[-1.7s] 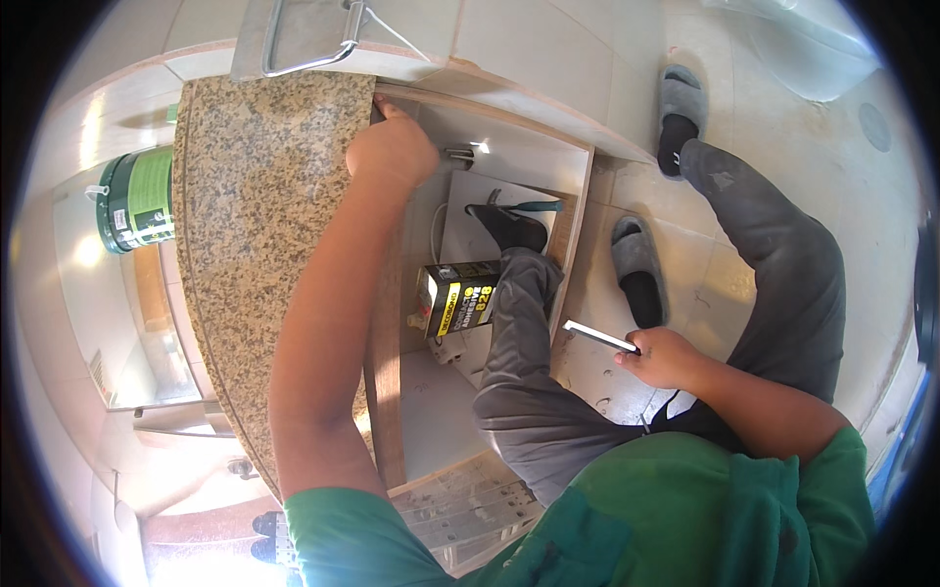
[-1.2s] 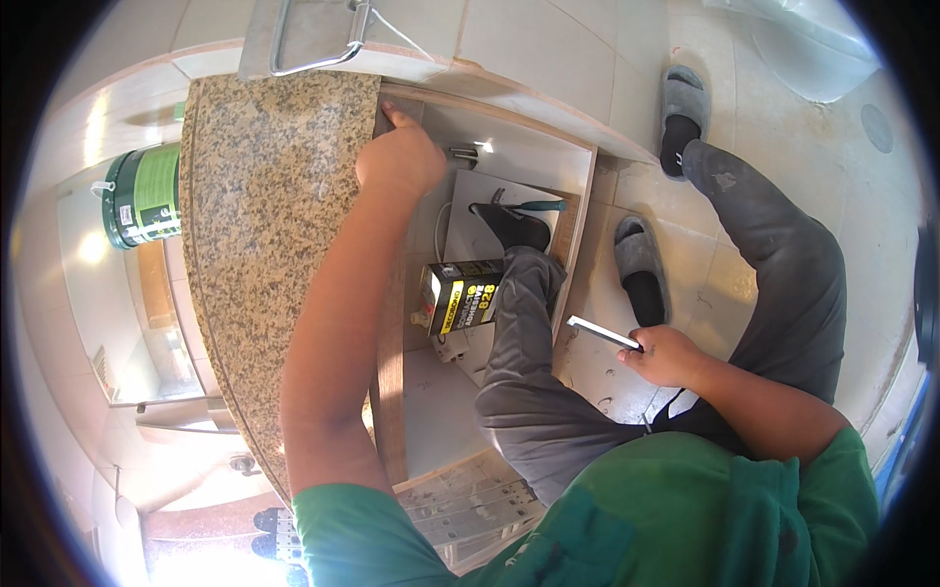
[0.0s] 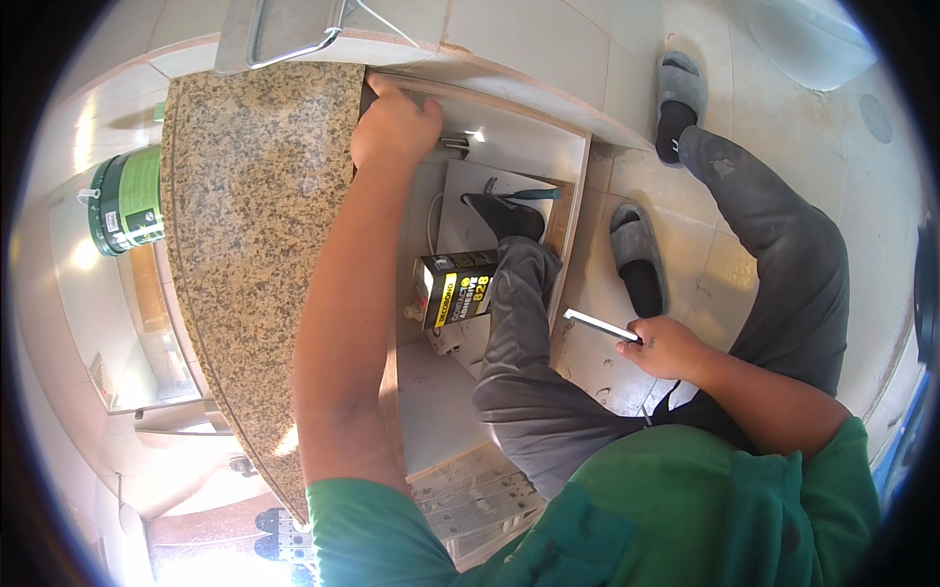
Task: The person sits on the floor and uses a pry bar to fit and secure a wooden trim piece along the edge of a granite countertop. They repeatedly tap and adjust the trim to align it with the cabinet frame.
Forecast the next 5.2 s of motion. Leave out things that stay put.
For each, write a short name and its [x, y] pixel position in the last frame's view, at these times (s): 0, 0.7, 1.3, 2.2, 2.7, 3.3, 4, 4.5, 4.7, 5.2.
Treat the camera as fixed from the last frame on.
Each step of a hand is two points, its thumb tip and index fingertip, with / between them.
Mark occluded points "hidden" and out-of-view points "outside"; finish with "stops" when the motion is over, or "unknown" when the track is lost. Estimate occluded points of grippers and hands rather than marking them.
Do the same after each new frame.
chisel with black and yellow handle: [621, 333] [623, 331] [639, 318] [810, 128] [803, 130] [797, 117] [791, 126] [791, 138] stops
left hand: [428, 104]/[363, 79] [432, 136]/[364, 104] [478, 274]/[475, 271] [500, 357]/[497, 352] [454, 402]/[450, 396] [417, 454]/[418, 443] [415, 454]/[407, 458] [405, 455]/[395, 461] [400, 461]/[395, 461] [405, 455]/[401, 461]
right hand: [621, 348]/[635, 349] [620, 346]/[633, 342] [630, 332]/[645, 332] [780, 83]/[794, 110] [778, 83]/[793, 110] [774, 75]/[792, 102] [769, 83]/[786, 108] [771, 87]/[787, 117] [769, 89]/[786, 116] [779, 96]/[789, 116]

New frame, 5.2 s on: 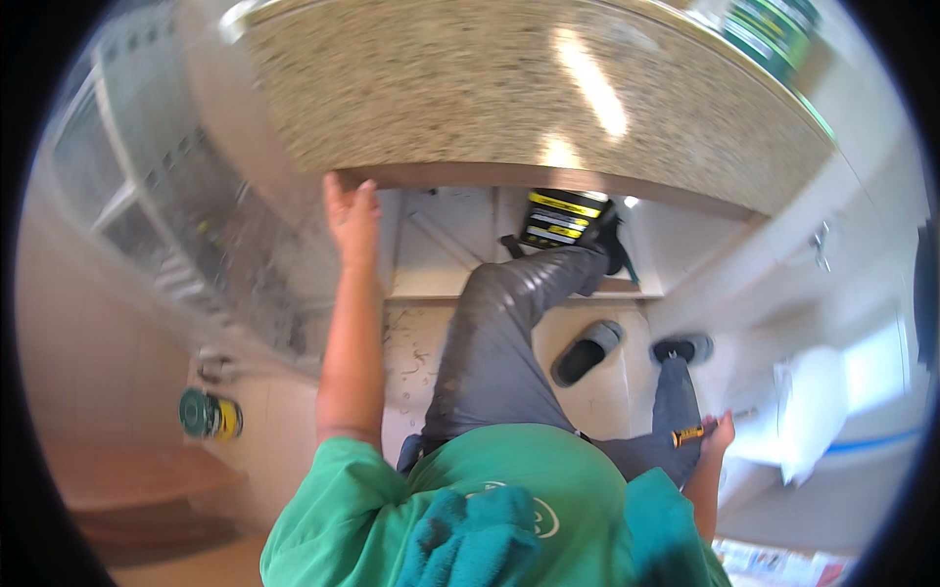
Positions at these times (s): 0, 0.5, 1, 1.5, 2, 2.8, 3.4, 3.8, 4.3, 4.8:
left hand: [372, 185]/[332, 174] [483, 267]/[487, 275] [580, 351]/[568, 364] [570, 391]/[558, 387] [567, 390]/[554, 387] [564, 393]/[552, 388] stops
right hand: [731, 411]/[721, 420] [723, 414]/[711, 425] [717, 418]/[706, 428] [714, 414]/[704, 424] [714, 413]/[703, 424] [713, 412]/[702, 424] stops

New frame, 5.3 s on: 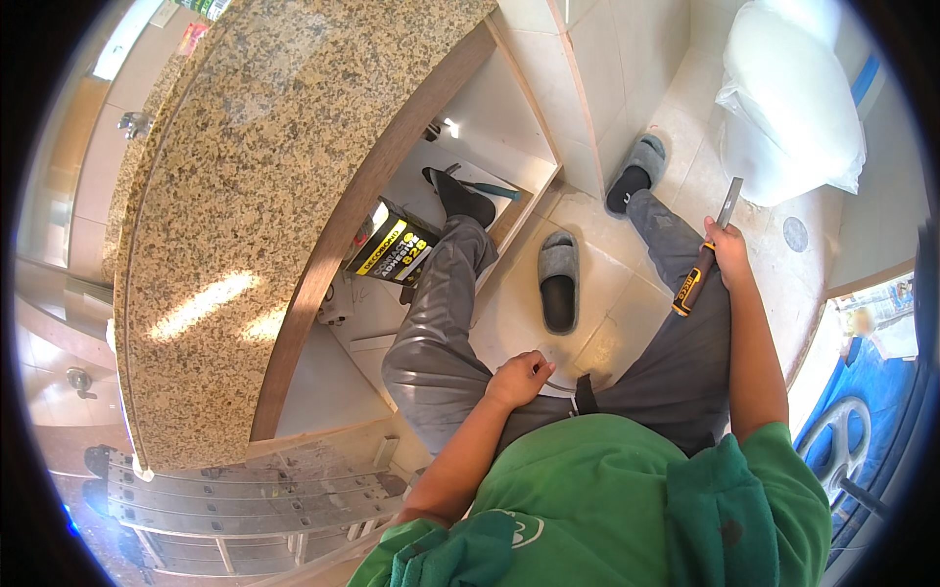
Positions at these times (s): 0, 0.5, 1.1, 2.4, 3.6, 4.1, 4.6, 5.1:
chisel with black and yellow handle: [709, 247] [708, 246] [668, 258] [532, 125] [508, 80] [503, 74] stops
left hand: [552, 366]/[542, 369] [552, 366]/[542, 370] [561, 344]/[562, 339] [559, 145]/[548, 152] [535, 93]/[524, 100] [530, 88]/[517, 96] [527, 87]/[512, 97] [525, 88]/[507, 100]
right hand: [707, 217]/[710, 236] [705, 218]/[708, 237] [660, 226]/[658, 249] [633, 213]/[626, 226] [627, 222]/[621, 239] stops

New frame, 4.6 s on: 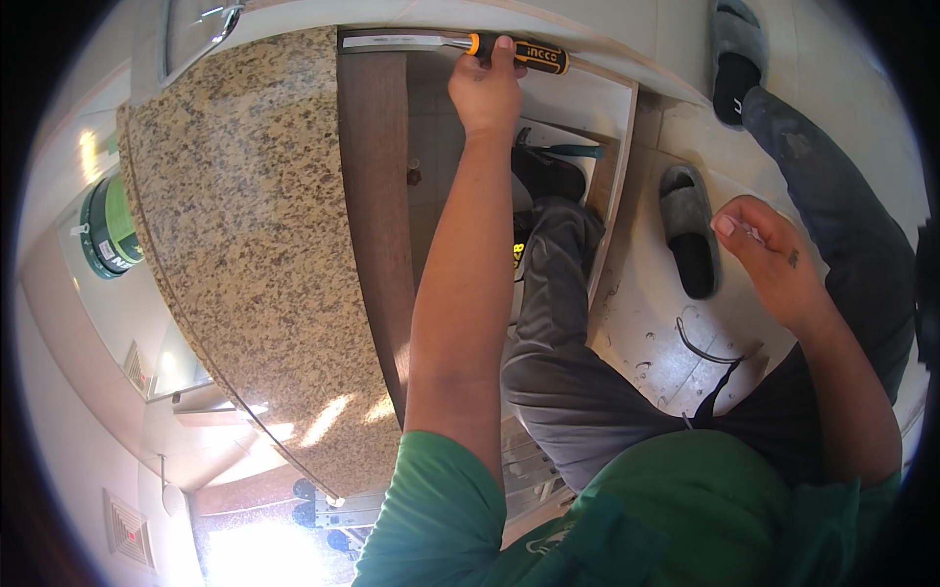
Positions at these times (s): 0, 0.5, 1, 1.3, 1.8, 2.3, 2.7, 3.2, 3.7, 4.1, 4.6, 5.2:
chisel with black and yellow handle: [463, 44] [462, 43] [480, 64] [585, 157] [660, 300] [666, 285] [687, 283] stops
left hand: [506, 39]/[504, 56] [506, 39]/[501, 62] [526, 64]/[521, 83] [622, 175]/[602, 176] [674, 325]/[666, 310] [684, 305]/[677, 300] [698, 311]/[688, 308] stops
right hand: [720, 224]/[725, 234] [724, 221]/[728, 237] [723, 218]/[727, 234] [722, 216]/[730, 232] [718, 220]/[732, 229] [731, 230]/[746, 231] [740, 232]/[754, 232] stops

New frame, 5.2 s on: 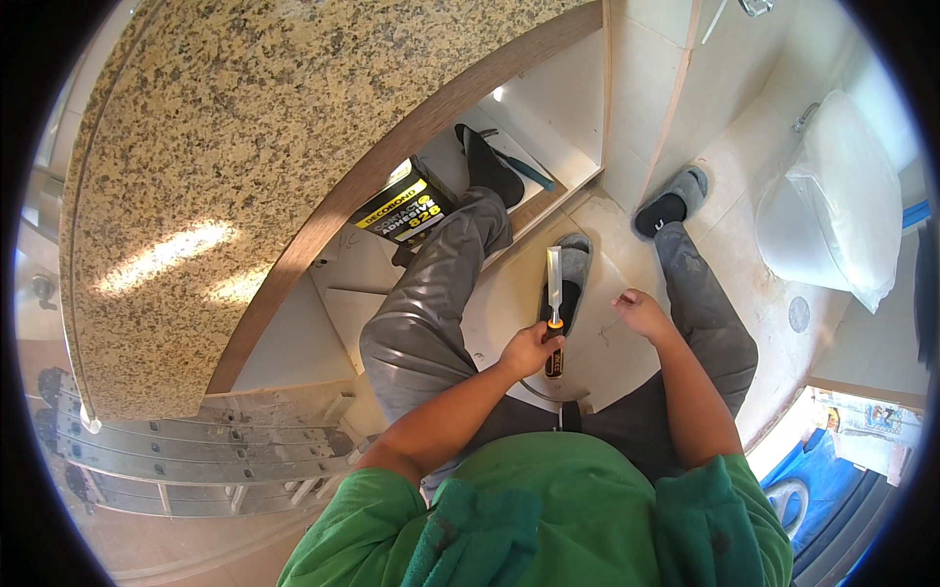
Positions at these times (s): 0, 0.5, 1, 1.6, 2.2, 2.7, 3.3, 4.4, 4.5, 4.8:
left hand: [558, 341]/[549, 339] [559, 342]/[548, 339] [558, 342]/[548, 340] [558, 342]/[547, 341] [566, 336]/[550, 337] [567, 325]/[557, 323] stops
right hand: [612, 301]/[620, 307] [612, 301]/[619, 307] [611, 301]/[618, 306] [611, 301]/[617, 307] [645, 154]/[639, 172] [622, 21]/[626, 31] [632, 26]/[636, 27] [639, 31]/[645, 42] [634, 30]/[638, 42] [636, 21]/[642, 39]

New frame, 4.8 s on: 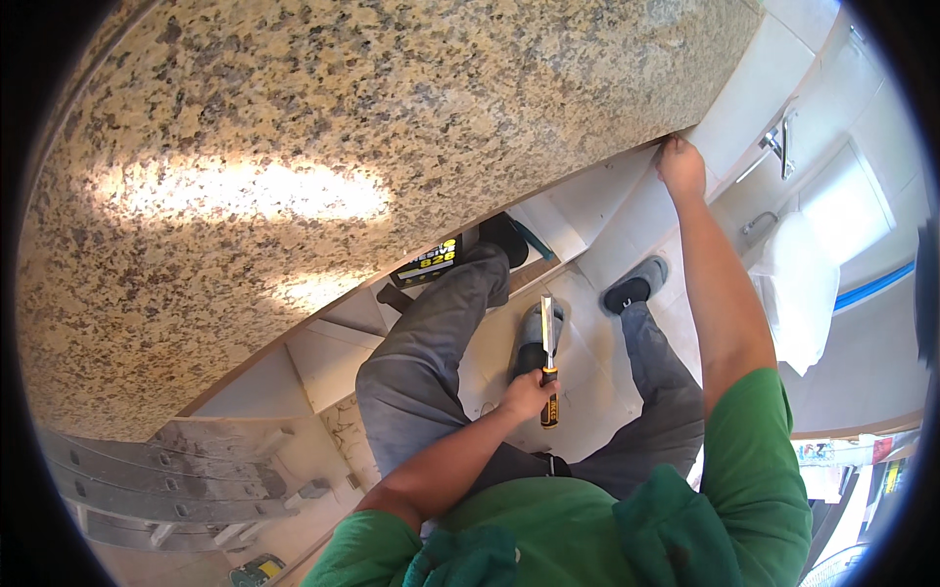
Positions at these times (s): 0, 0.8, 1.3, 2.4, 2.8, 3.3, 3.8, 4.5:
chisel with black and yellow handle: [549, 362] [550, 359] [552, 359] [552, 355] [551, 356] [555, 355] [564, 362] [592, 364]
left hand: [559, 384]/[542, 386] [558, 381]/[541, 382] [560, 380]/[543, 382] [561, 375]/[544, 377] [559, 376]/[542, 379] [563, 376]/[546, 378] [565, 387]/[565, 385] [579, 390]/[581, 392]
right hand: [672, 138]/[668, 151] [661, 164]/[654, 168] [621, 163]/[614, 162] [563, 409]/[572, 416] [571, 407]/[575, 409] [574, 407]/[580, 410] [582, 360]/[568, 375] [631, 310]/[588, 298]

